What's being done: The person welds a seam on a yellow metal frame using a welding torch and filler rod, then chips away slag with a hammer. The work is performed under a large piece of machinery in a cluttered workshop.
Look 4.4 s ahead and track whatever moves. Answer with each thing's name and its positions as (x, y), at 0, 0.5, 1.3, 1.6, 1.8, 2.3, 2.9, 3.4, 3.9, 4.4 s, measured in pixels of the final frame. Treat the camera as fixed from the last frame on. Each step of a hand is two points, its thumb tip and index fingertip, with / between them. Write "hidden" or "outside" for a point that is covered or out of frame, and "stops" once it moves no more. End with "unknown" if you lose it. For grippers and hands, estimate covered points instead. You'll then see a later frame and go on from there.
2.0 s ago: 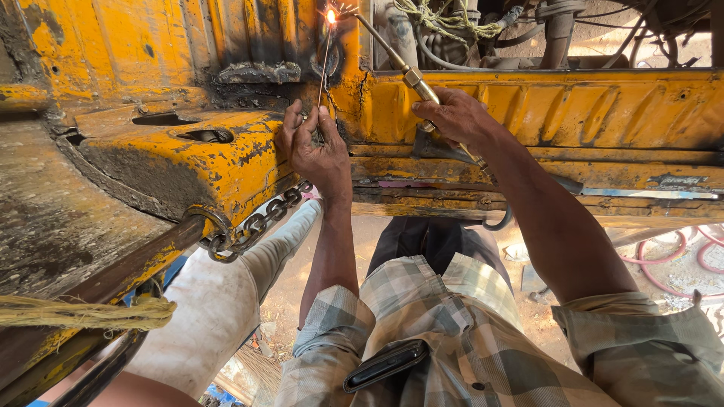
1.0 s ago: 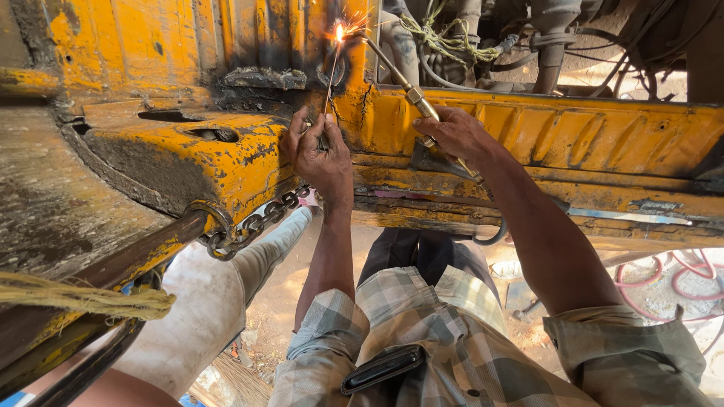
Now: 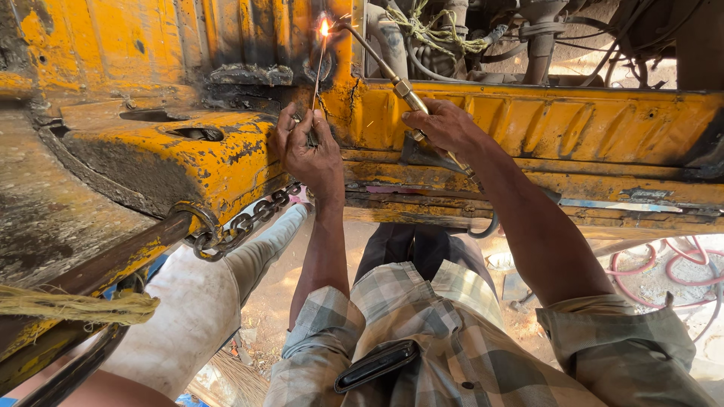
right hand: (407, 117)/(411, 118) (407, 117)/(413, 125) (407, 117)/(413, 128) (407, 118)/(413, 128) (407, 118)/(414, 129) (409, 119)/(416, 130) (407, 114)/(410, 120) (410, 119)/(416, 129) stops

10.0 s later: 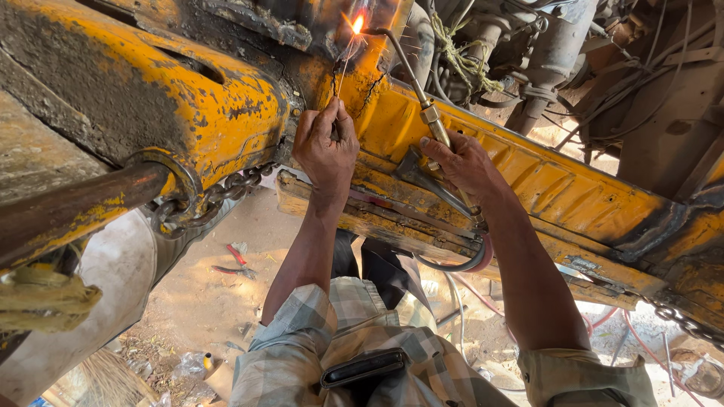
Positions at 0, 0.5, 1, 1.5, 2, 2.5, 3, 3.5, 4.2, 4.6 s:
thin filler rod: (344, 70) (346, 68) (345, 67) (343, 69) (341, 65) (337, 59) stops
left hand: (341, 106)/(335, 98) (341, 106)/(335, 97) (341, 109)/(336, 98) (339, 107)/(334, 97) (336, 104)/(331, 95) (329, 100)/(324, 94) (327, 98)/(321, 90) (326, 95)/(319, 87) stops

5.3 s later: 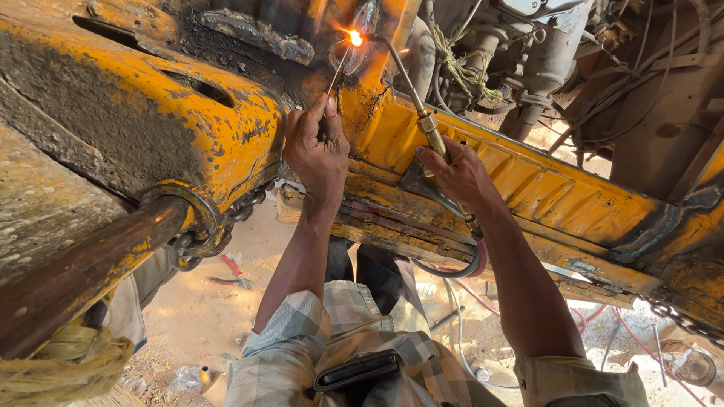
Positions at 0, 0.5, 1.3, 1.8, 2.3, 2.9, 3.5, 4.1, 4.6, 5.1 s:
brass welding torch: (434, 138) (438, 137) (439, 134) (440, 135) (472, 128) (420, 299) outside outside outside outside
thin filler rod: (338, 71) (339, 71) (339, 67) (342, 73) (357, 235) hidden hidden hidden hidden hidden
left hand: (331, 104)/(325, 96) (332, 101)/(326, 93) (330, 102)/(324, 90) (332, 109)/(326, 99) (362, 188)/(357, 190) (446, 297)/(437, 262) (504, 330)/(482, 313) (524, 341)/(500, 328) (558, 385)/(525, 361) (547, 379)/(519, 349)
right hand: (421, 151)/(421, 158) (422, 150)/(424, 159) (422, 148)/(422, 156) (421, 151)/(421, 156) (453, 162)/(448, 166) (462, 281)/(467, 266) (479, 318)/(488, 294) (489, 343)/(499, 343) (506, 354)/(505, 346) (510, 335)/(515, 328)

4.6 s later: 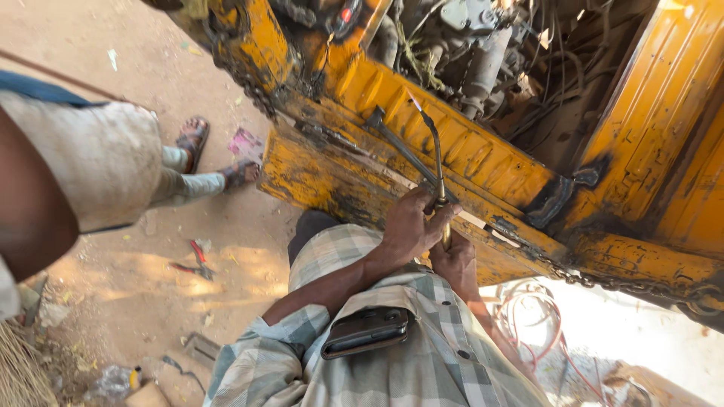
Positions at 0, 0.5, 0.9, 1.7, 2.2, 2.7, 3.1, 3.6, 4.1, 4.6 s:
brass welding torch: (442, 201) (452, 186) (519, 113) (492, 114) (438, 79) stops
dark metal hammer: (412, 157) (412, 157) (412, 157) (412, 157) (412, 157) (398, 135) (388, 48) (375, 42) (363, 37) outside
left hand: (458, 209)/(439, 207) (451, 206)/(435, 197) (310, 174)/(301, 175) (291, 143)/(308, 154) (288, 145)/(306, 155) (288, 150)/(306, 160) (287, 149)/(306, 157) (287, 152)/(308, 161) stops
right hand: (432, 234)/(433, 234) (436, 219)/(441, 220) (494, 142)/(498, 148) (476, 162)/(487, 165) (455, 173)/(482, 158) (397, 142)/(404, 134) (380, 66)/(386, 38) (377, 60)/(377, 33) (379, 38)/(359, 22) (370, 17)/outside

